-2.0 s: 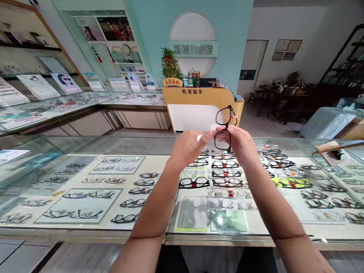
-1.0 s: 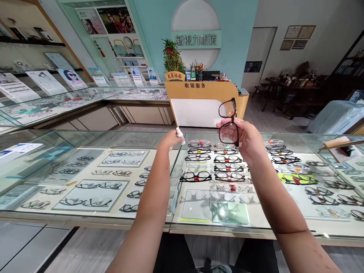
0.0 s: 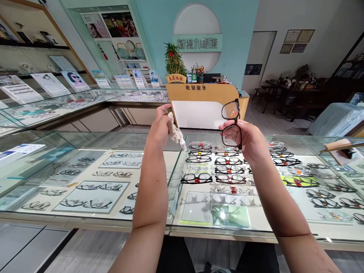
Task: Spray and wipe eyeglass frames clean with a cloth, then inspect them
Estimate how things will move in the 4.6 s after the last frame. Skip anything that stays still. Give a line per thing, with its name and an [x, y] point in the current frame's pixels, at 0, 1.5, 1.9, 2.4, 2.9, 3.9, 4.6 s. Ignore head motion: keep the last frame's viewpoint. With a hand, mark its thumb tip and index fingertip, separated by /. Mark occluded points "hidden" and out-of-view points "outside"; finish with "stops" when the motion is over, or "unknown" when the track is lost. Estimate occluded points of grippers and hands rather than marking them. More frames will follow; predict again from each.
beige cleaning cloth: hidden [212, 147] [215, 144] [222, 143] [230, 146] hidden [226, 142]
right hand: [236, 121]/[226, 125] [231, 126]/[225, 134] [228, 125]/[221, 132] [233, 123]/[224, 124] [231, 123]/[221, 124] [221, 132]/[234, 154] [235, 124]/[233, 131]

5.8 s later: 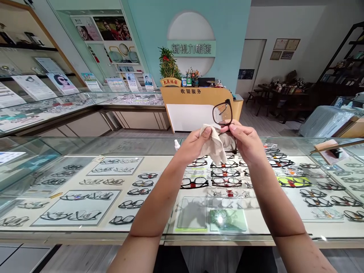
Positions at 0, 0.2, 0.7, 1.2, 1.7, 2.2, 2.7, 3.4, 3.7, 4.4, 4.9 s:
thick black-framed eyeglasses: [225, 127] [220, 133] [221, 140] [222, 140] [222, 139] [222, 137] [229, 143] [217, 121] stops
beige cleaning cloth: [216, 143] [210, 143] [210, 140] [212, 141] [212, 139] [197, 133] [197, 143] [179, 134] [178, 134] [185, 133] [185, 133]
left hand: [213, 128]/[213, 141] [210, 124]/[210, 138] [219, 139]/[213, 135] [218, 134]/[213, 135] [221, 135]/[215, 132] [190, 114]/[195, 125] [221, 152]/[211, 120] [211, 136]/[187, 109] [208, 131]/[187, 110] [208, 130]/[195, 114] [209, 130]/[193, 115]
right hand: [228, 127]/[221, 133] [224, 134]/[219, 139] [220, 139]/[217, 147] [220, 139]/[218, 149] [220, 138]/[219, 149] [223, 132]/[219, 144] [229, 137]/[226, 152] [242, 130]/[248, 110] [231, 136]/[243, 111] [234, 132]/[242, 111] [231, 133]/[238, 115]

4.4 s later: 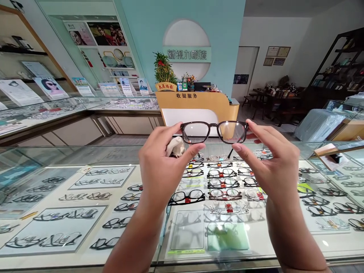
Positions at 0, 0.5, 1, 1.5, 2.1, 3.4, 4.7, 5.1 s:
left hand: [203, 142]/[187, 124] [204, 141]/[185, 125] [207, 144]/[183, 126] [208, 144]/[183, 125] [201, 140]/[184, 125] [207, 143]/[184, 126] [209, 144]/[182, 120] [211, 146]/[186, 123]
right hand: [233, 145]/[242, 120] [230, 146]/[237, 123] [226, 147]/[232, 129] [226, 149]/[229, 133] [226, 142]/[236, 123] [226, 143]/[230, 124] [254, 127]/[250, 121] [256, 125]/[255, 126]

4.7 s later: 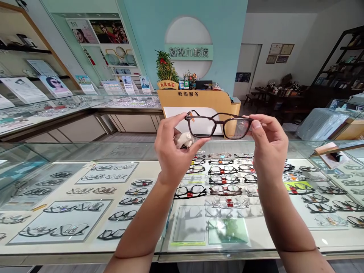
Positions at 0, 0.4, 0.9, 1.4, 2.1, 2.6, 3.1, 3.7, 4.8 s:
thick black-framed eyeglasses: [219, 126] [221, 129] [220, 130] [216, 129] [227, 129] [203, 145] [190, 178] [195, 180] [195, 180]
thin dark-framed eyeglasses: [195, 169] [195, 169] [195, 169] [195, 169] [195, 169] [195, 169] [195, 169] [195, 169] [195, 154]
beige cleaning cloth: [184, 140] [185, 141] [188, 145] [186, 144] [202, 159] [120, 141] [75, 158] [140, 156] [181, 159]
left hand: [211, 139]/[185, 116] [213, 141]/[190, 119] [216, 142]/[189, 124] [209, 138]/[187, 123] [210, 126]/[214, 145] [98, 106]/[126, 121] [39, 124]/[65, 128] [169, 149]/[155, 163] [192, 157]/[191, 158]
right hand: [254, 123]/[251, 118] [256, 121]/[255, 122] [246, 122]/[245, 127] [246, 121]/[240, 127] [224, 144]/[222, 142] [203, 156]/[203, 155] [182, 192]/[192, 185] [197, 154]/[210, 170] [228, 158]/[234, 172]

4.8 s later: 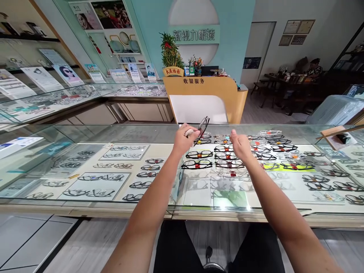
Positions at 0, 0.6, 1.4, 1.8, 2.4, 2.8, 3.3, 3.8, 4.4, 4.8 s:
thin dark-framed eyeglasses: [201, 130] [212, 135] [214, 138] [213, 136] [217, 137] [215, 135] [219, 136] [226, 135] stops
beige cleaning cloth: [189, 133] [201, 149] [204, 154] [201, 149] [202, 144] [207, 149] [210, 151] [194, 141] [178, 158] [178, 158]
left hand: [199, 131]/[197, 133] [212, 134]/[207, 138] [218, 142]/[212, 138] [216, 140]/[213, 137] [217, 142]/[215, 140] [217, 138]/[213, 137] [221, 146]/[209, 138] [202, 131]/[197, 132] [187, 136]/[185, 133] [185, 134]/[184, 129]
right hand: [232, 130]/[237, 145] [220, 140]/[227, 155] [215, 142]/[217, 147] [214, 140]/[218, 148] [226, 135]/[242, 124] [230, 141]/[236, 128] [218, 141]/[213, 142] [222, 138]/[218, 141] stops

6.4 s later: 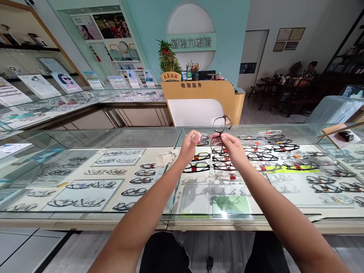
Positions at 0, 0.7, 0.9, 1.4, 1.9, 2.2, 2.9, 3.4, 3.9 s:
small white spray bottle: [196, 137] [165, 132] [164, 136] [164, 136] [166, 138] stops
left hand: [199, 132]/[200, 139] [171, 135]/[169, 133] [169, 139]/[168, 138] [169, 134]/[164, 130] [182, 144]/[174, 146] [175, 145]/[172, 147] [192, 126]/[188, 135] [186, 127]/[189, 148] [209, 139]/[206, 139]
right hand: [220, 133]/[212, 138] [226, 130]/[219, 132] [225, 131]/[218, 132] [225, 131]/[218, 132] [225, 131]/[218, 133] [225, 131]/[217, 134] [220, 136]/[211, 139] stops

